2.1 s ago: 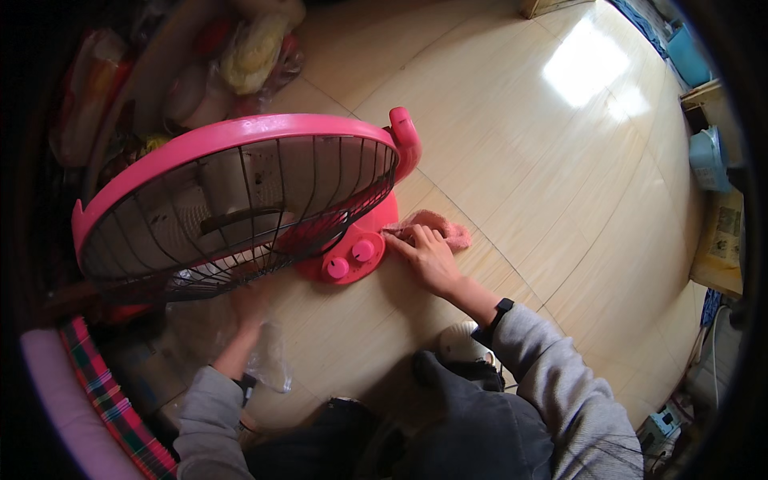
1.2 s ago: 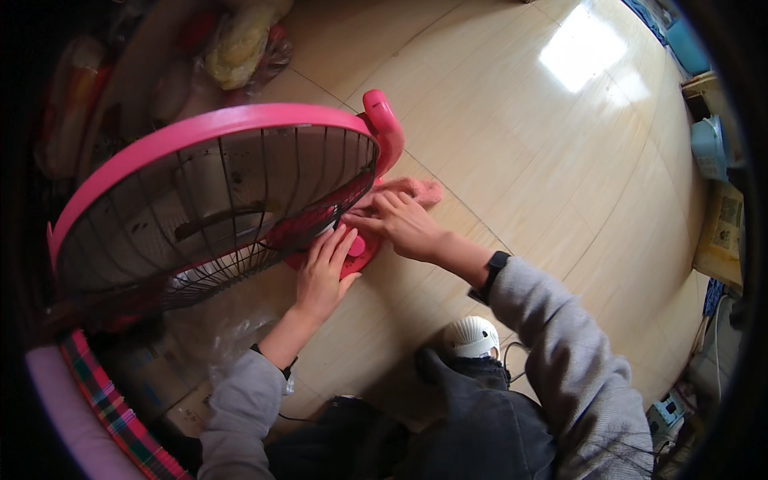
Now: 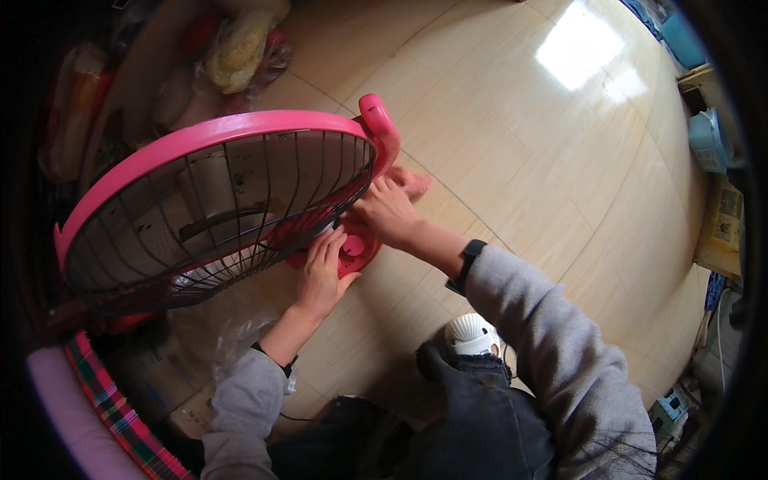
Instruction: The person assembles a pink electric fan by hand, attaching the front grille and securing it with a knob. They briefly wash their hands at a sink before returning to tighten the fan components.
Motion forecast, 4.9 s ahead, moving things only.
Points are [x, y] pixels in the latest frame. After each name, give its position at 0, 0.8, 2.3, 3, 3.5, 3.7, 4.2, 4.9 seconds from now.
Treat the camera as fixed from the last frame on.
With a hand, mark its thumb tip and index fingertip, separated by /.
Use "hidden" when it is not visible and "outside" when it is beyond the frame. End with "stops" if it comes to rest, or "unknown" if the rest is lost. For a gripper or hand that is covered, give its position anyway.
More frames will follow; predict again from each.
pink cleaning cloth: [407, 182] [409, 193] [419, 185] [422, 200] [426, 204] [427, 235] [499, 288] hidden
pink electric fan: [238, 204] [238, 203] [235, 207] [234, 206] [242, 207] [250, 227] [276, 216] [276, 216]
left hand: [356, 275]/[347, 234] [357, 276]/[346, 235] [352, 277]/[343, 237] [353, 276]/[342, 237] [353, 275]/[344, 239] [357, 280]/[344, 240] [394, 393]/[392, 350] unknown
right hand: [363, 211]/[338, 193] [400, 234]/[366, 222] [387, 209]/[361, 183] [388, 225]/[372, 190] [389, 229]/[382, 206] [402, 263]/[389, 235] [525, 305]/[499, 275] unknown

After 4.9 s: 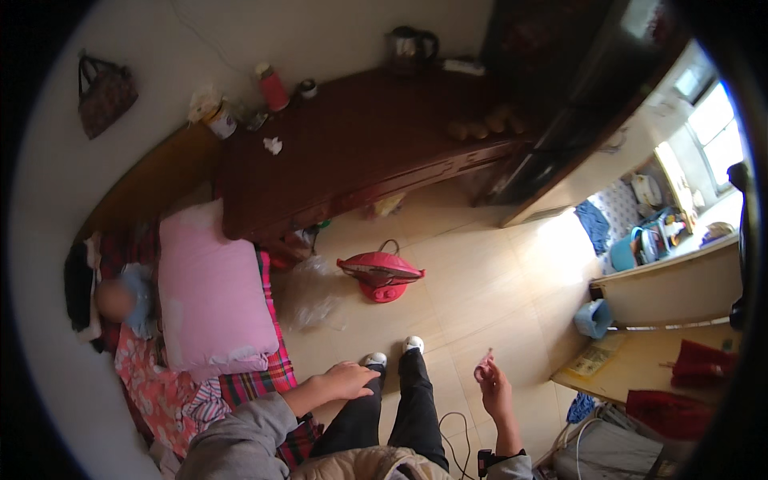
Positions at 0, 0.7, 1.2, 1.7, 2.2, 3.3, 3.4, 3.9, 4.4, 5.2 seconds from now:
pink cleaning cloth: [484, 367] [595, 330] [649, 301] [687, 206] [681, 184] [653, 106] [648, 101] [637, 89] stops
left hand: [371, 393]/[377, 375] [476, 352]/[479, 331] [561, 303]/[558, 292] [670, 188]/[665, 189] [676, 164]/[676, 177] [649, 100]/[652, 105] [646, 96]/[648, 99] [633, 82]/[636, 85] [632, 81]/[634, 83] [631, 79]/[630, 80]
right hand: [485, 380]/[486, 361] [602, 354]/[605, 348] [653, 299]/[655, 292] [693, 208]/[691, 203] [689, 189]/[687, 185] [656, 104]/[655, 103] [655, 97]/[654, 96] [644, 76]/[642, 72] [646, 78]/[643, 72] [635, 82]/[632, 80]

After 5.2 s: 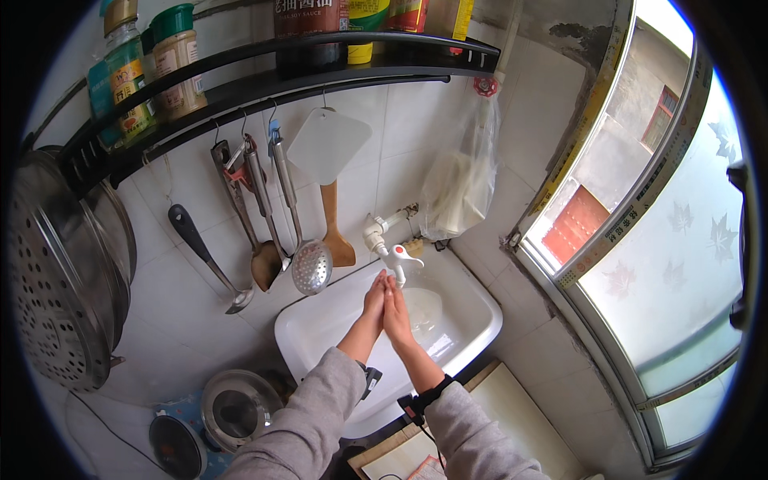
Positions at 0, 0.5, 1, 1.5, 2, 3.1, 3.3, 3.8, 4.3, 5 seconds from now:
pink cleaning cloth: [389, 293] [384, 287] [398, 304] [401, 303] [405, 302] [385, 297] [390, 301] [401, 296] stops
left hand: [383, 275]/[388, 271] [381, 283]/[392, 283] [394, 272]/[405, 285] [395, 287]/[408, 287] [394, 276]/[407, 286] [366, 263]/[380, 272] [373, 278]/[397, 289] [390, 269]/[403, 282] [381, 275]/[383, 281] [396, 268]/[408, 273]
right hand: [388, 288]/[389, 275] [392, 285]/[381, 278] [398, 287]/[394, 277] [408, 287]/[408, 279] [406, 288]/[404, 287] [404, 286]/[396, 290] [399, 285]/[395, 290] [400, 296]/[402, 293] [412, 285]/[411, 289] [403, 265]/[392, 268]

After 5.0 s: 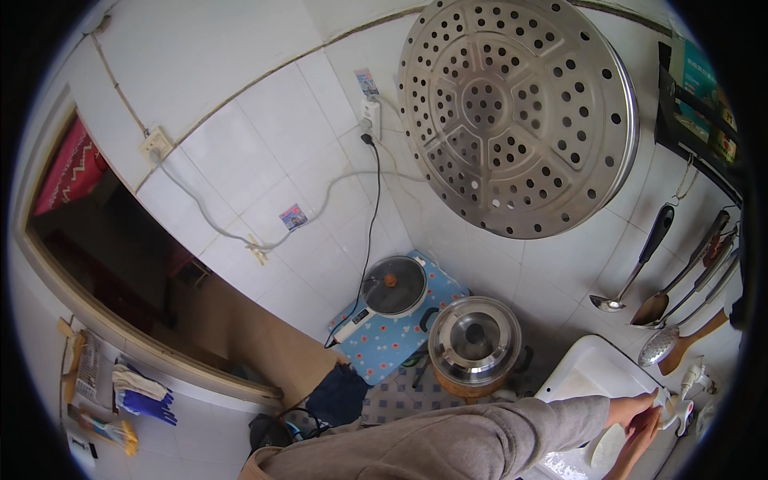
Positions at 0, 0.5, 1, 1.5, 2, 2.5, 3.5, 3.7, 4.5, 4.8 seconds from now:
pink cleaning cloth: [634, 426] [633, 429] [638, 431] [627, 431] [630, 417] [632, 424] [638, 421] [634, 431] [628, 427] [622, 441]
left hand: [656, 406]/[655, 420] [647, 408]/[644, 424] [650, 416]/[637, 421] [646, 415]/[641, 401] [660, 382]/[661, 382] [649, 398]/[649, 417] [652, 403]/[649, 418] [648, 413]/[642, 428] [641, 415]/[644, 421] [624, 436]/[630, 434]
right hand: [659, 411]/[653, 403] [647, 429]/[644, 432] [652, 432]/[647, 430] [652, 435]/[648, 436] [633, 428]/[636, 424] [628, 426]/[640, 417] [633, 429]/[643, 424] [640, 428]/[645, 428] [659, 439]/[682, 421] [620, 437]/[657, 442]

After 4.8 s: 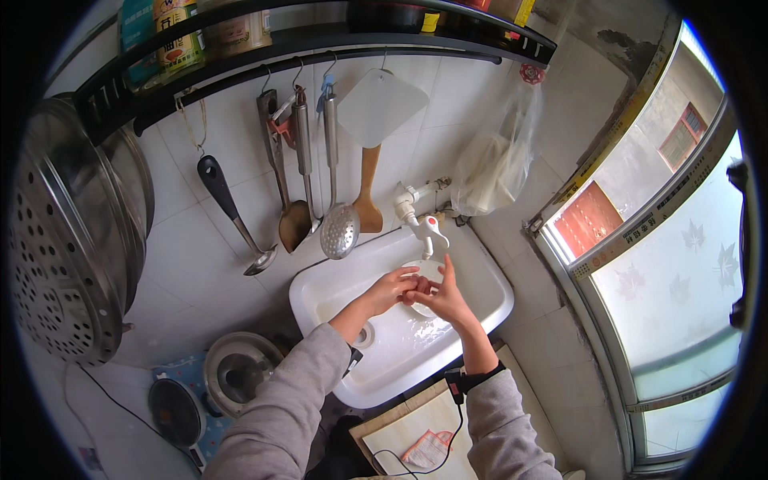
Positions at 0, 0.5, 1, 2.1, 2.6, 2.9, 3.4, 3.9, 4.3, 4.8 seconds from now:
pink cleaning cloth: [419, 288] hidden hidden hidden outside outside outside hidden hidden hidden
left hand: [415, 285]/[420, 275] [391, 322]/[420, 289] [396, 315]/[394, 306] [391, 364]/[390, 335] outside outside outside unknown
right hand: [411, 292]/[448, 252] [400, 325]/[408, 318] [393, 329]/[407, 325] [386, 357]/[383, 351] [312, 474]/[301, 461] outside outside unknown

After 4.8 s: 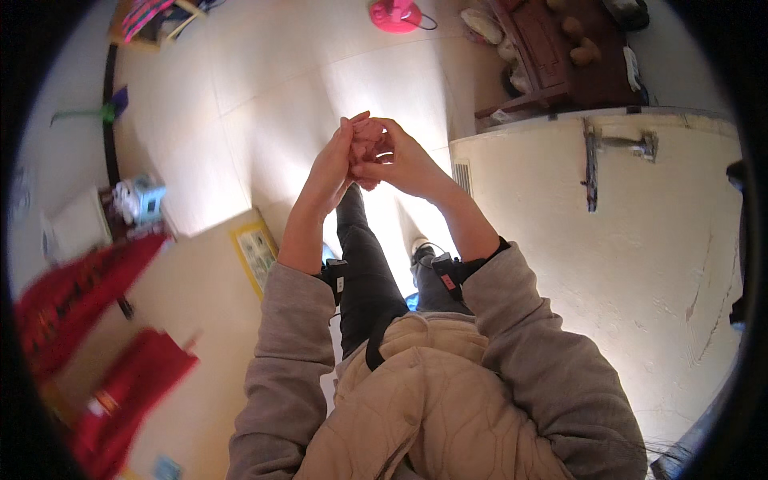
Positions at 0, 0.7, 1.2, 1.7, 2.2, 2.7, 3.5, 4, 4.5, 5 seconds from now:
pink cleaning cloth: [366, 150] [395, 20] [372, 4] outside [365, 21] [373, 39] [396, 24] stops
pink electric fan: [395, 13] [395, 13] [395, 13] [395, 13] [395, 13] [395, 13] outside stops
left hand: [341, 117]/[370, 119] [387, 14]/[388, 21] [371, 0]/[372, 4] outside/[369, 1] [353, 14]/[364, 22] outside outside stops
right hand: [355, 160]/[367, 129] [404, 17]/[401, 15] [369, 3]/[377, 11] [362, 1]/[364, 3] [367, 24]/[366, 24] [387, 31]/[380, 32] [390, 26]/[393, 21] [390, 33]/[392, 30] [390, 25]/[405, 26] [387, 24]/[402, 26]

